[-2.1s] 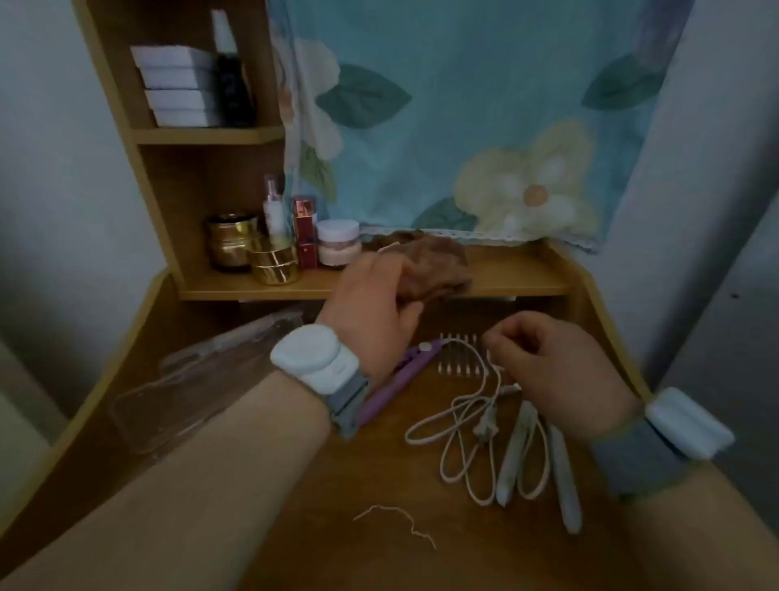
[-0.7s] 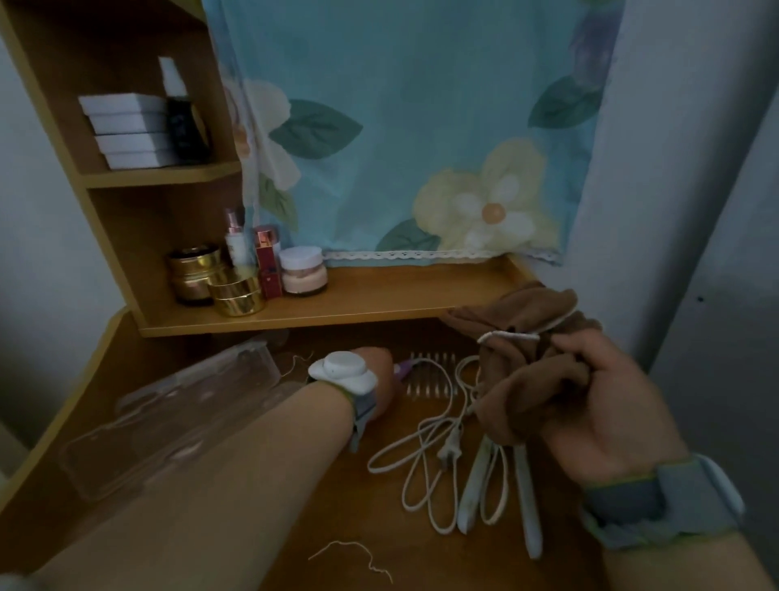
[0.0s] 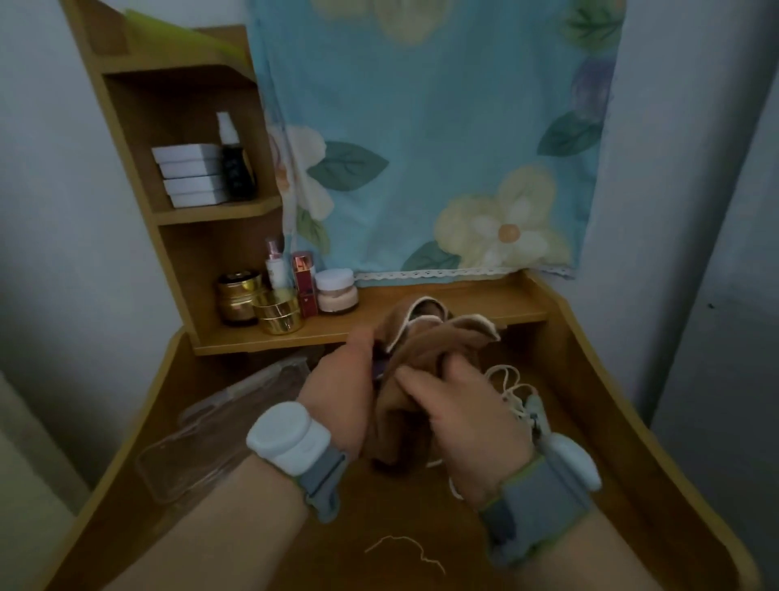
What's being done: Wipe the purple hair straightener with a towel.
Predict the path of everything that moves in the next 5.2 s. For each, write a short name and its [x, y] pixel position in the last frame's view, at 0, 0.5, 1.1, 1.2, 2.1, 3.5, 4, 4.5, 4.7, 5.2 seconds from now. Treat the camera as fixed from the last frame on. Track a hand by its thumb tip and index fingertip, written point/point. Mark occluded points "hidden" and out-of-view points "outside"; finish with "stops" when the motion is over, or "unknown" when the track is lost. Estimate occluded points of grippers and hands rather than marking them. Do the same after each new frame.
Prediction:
brown towel: [414, 372] [401, 391] [396, 390] [394, 389] [396, 387] [402, 402] [379, 371] [381, 391] [399, 398] [333, 369]
purple hair straightener: [379, 369] [340, 474] [350, 459] [352, 456] [361, 389] [355, 354] [351, 318] [340, 358] [339, 361] [346, 371]
left hand: [411, 370]/[386, 344] [394, 411]/[383, 377] [373, 373]/[383, 361] [383, 370]/[386, 362] [377, 380]/[369, 359] [356, 327]/[341, 321] [370, 312]/[353, 300] [324, 321]/[336, 339] [296, 322]/[302, 339] [312, 376]/[322, 359]
right hand: [388, 367]/[396, 339] [382, 300]/[387, 322] [360, 353]/[362, 329] [368, 329]/[365, 328] [380, 336]/[395, 345] [392, 397]/[392, 377] [351, 386]/[376, 317] [377, 389]/[375, 371] [391, 396]/[386, 354] [320, 403]/[308, 350]

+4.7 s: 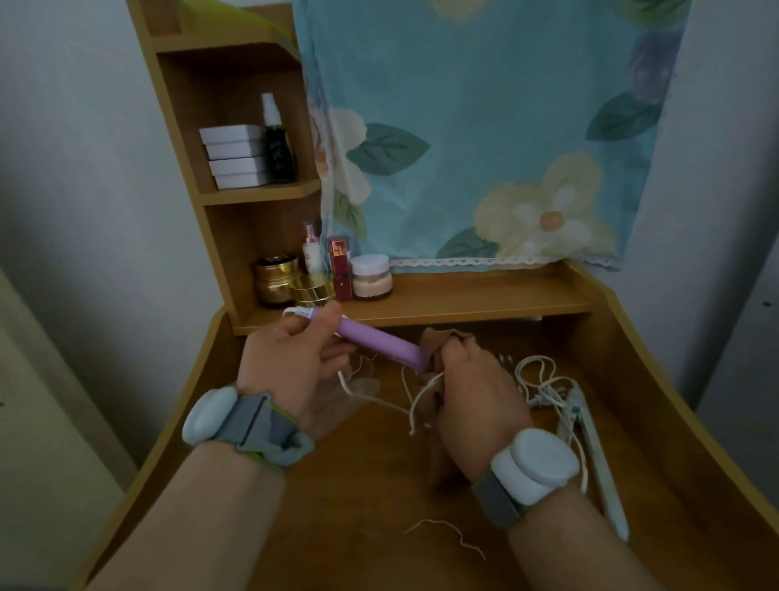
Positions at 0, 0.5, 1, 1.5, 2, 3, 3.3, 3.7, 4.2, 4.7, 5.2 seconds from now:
brown towel: [438, 384] [377, 351] [391, 362] [453, 394] [433, 360] [410, 401] [435, 403] [476, 364] [436, 405] [450, 372] [460, 360]
purple hair straightener: [383, 344] [390, 354] [358, 359] [373, 356] [387, 358] [343, 346] [357, 331] [349, 308] [370, 339] [387, 327] [391, 321]
left hand: [341, 303]/[346, 321] [354, 358]/[364, 341] [344, 343]/[359, 324] [323, 343]/[335, 324] [375, 347]/[362, 295] [361, 294]/[378, 317] [391, 292]/[380, 307] [346, 249]/[351, 264] [396, 317]/[382, 290] [406, 326]/[399, 291] [403, 335]/[393, 292]
right hand: [430, 381]/[426, 339] [365, 385]/[353, 331] [392, 374]/[394, 336] [447, 385]/[448, 350] [405, 328]/[410, 290] [378, 360]/[372, 335] [405, 325]/[395, 321] [482, 296]/[467, 271] [417, 339]/[401, 327] [404, 300]/[396, 280] [423, 315]/[414, 291]

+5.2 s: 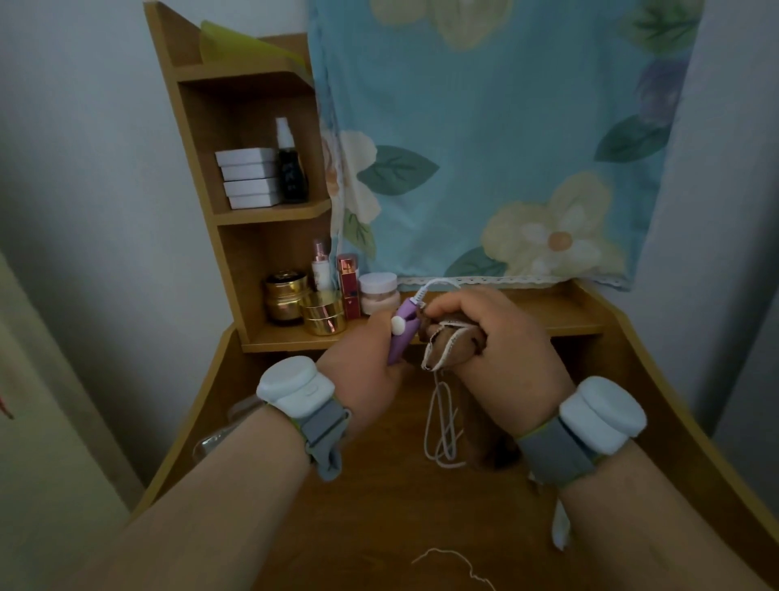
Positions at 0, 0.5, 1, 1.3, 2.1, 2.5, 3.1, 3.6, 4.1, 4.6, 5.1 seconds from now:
brown towel: [469, 384] [474, 395] [484, 403] [485, 405] [487, 414] [452, 388] [477, 406] [470, 374] [467, 410] [421, 406] [466, 413]
purple hair straightener: [399, 341] [402, 344] [409, 341] [414, 348] [414, 343] [416, 350] [409, 346] [416, 356] [412, 354] [397, 386] [380, 370]
left hand: [411, 356]/[402, 313] [413, 363]/[405, 318] [418, 362]/[411, 320] [422, 370]/[418, 327] [403, 362]/[408, 320] [410, 373]/[411, 345] [426, 372]/[418, 333] [417, 374]/[414, 338] [427, 375]/[420, 335] [427, 335]/[449, 337] [385, 321]/[382, 315]
right hand: [432, 337]/[423, 313] [435, 334]/[419, 326] [439, 336]/[430, 321] [449, 338]/[457, 308] [433, 344]/[449, 319] [429, 365]/[428, 348] [432, 343]/[434, 312] [448, 353]/[435, 331] [459, 345]/[434, 321] [378, 325]/[404, 269] [463, 324]/[463, 283]

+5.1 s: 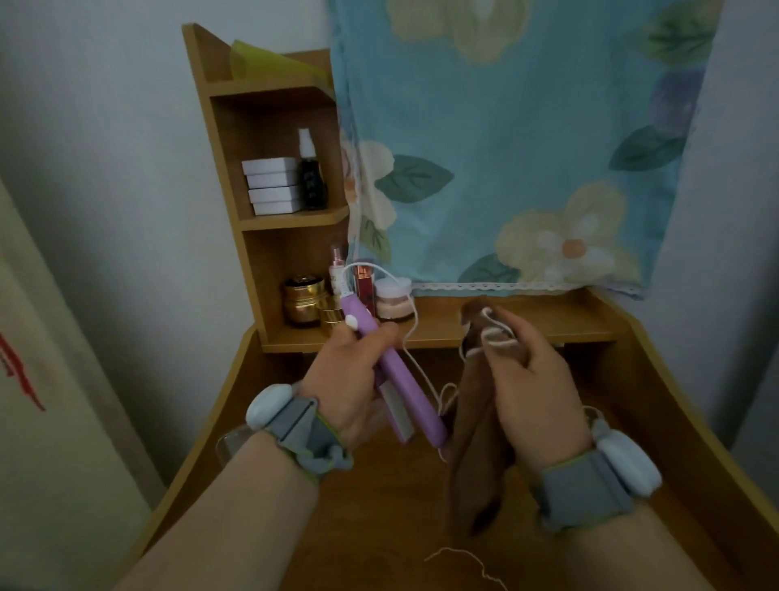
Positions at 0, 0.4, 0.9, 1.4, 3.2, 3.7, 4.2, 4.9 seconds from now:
brown towel: [480, 414] [423, 419] [459, 401] [422, 418] [459, 391] [480, 351] [531, 347] [476, 432]
purple hair straightener: [396, 372] [381, 337] [413, 402] [393, 418] [453, 311] [430, 406] [446, 328] [423, 357]
left hand: [401, 324]/[398, 319] [392, 318]/[418, 296] [369, 385]/[383, 376] [383, 401]/[393, 383] [437, 376]/[441, 351] [459, 430]/[454, 422] [439, 377]/[436, 369] [412, 386]/[406, 376]
right hand: [478, 328]/[478, 288] [392, 388]/[384, 308] [449, 392]/[440, 346] [408, 423]/[400, 383] [485, 291]/[464, 317] [473, 281]/[481, 283] [564, 261]/[538, 274] [473, 368]/[447, 324]

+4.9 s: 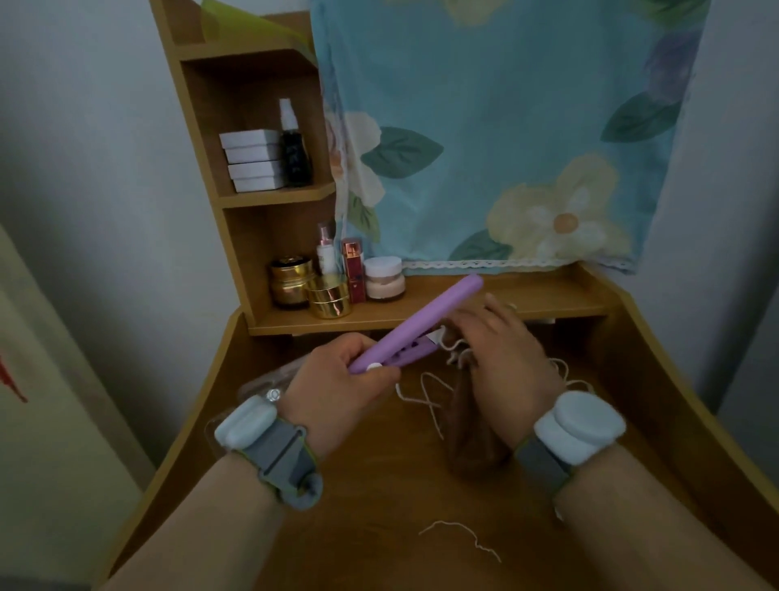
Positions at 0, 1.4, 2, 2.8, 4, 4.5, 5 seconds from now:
brown towel: [469, 408] [470, 408] [496, 371] [488, 407] [480, 411] [462, 404] [467, 424]
purple hair straightener: [414, 334] [437, 348] [415, 351] [403, 376] [400, 386] [395, 378] [397, 373]
left hand: [403, 364]/[397, 354] [395, 352]/[408, 376] [383, 380]/[396, 379] [365, 414]/[379, 413] [370, 414]/[378, 412] [359, 410]/[374, 407] [361, 406]/[373, 404]
right hand: [464, 344]/[438, 301] [462, 308]/[451, 306] [505, 305]/[523, 284] [411, 413]/[385, 384] [406, 421]/[393, 393] [476, 369]/[461, 356] [457, 398]/[449, 385]

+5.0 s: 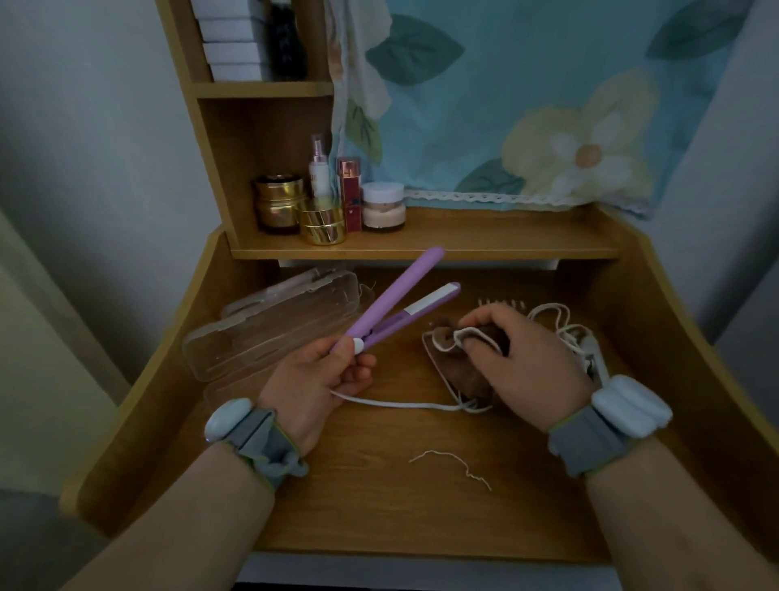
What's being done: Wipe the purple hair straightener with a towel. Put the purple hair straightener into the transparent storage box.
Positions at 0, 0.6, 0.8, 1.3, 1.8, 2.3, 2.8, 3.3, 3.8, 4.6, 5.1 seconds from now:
brown towel: [469, 359] [424, 317] [478, 326] [419, 278] [424, 307] [412, 328] [411, 330] [443, 337] [495, 363] [465, 378] [456, 372]
purple hair straightener: [396, 305] [384, 313] [383, 277] [398, 168] [403, 158] [332, 169] [402, 166] [320, 208] [391, 269] [402, 305] [389, 302]
left hand: [355, 337]/[369, 336] [358, 332]/[374, 337] [348, 315]/[370, 317] [404, 241]/[456, 238] [406, 248]/[443, 243] [364, 223]/[397, 227] [407, 255]/[433, 251] [383, 249]/[401, 246] [403, 270]/[436, 291] [423, 305]/[456, 313] [369, 301]/[372, 314]
right hand: [459, 333]/[452, 319] [428, 314]/[410, 285] [491, 264]/[500, 274] [395, 285]/[417, 270] [405, 282]/[404, 294] [388, 320]/[391, 322] [397, 261]/[387, 269] [420, 308]/[427, 304] [479, 341]/[487, 340] [437, 364]/[447, 350] [454, 358]/[440, 323]

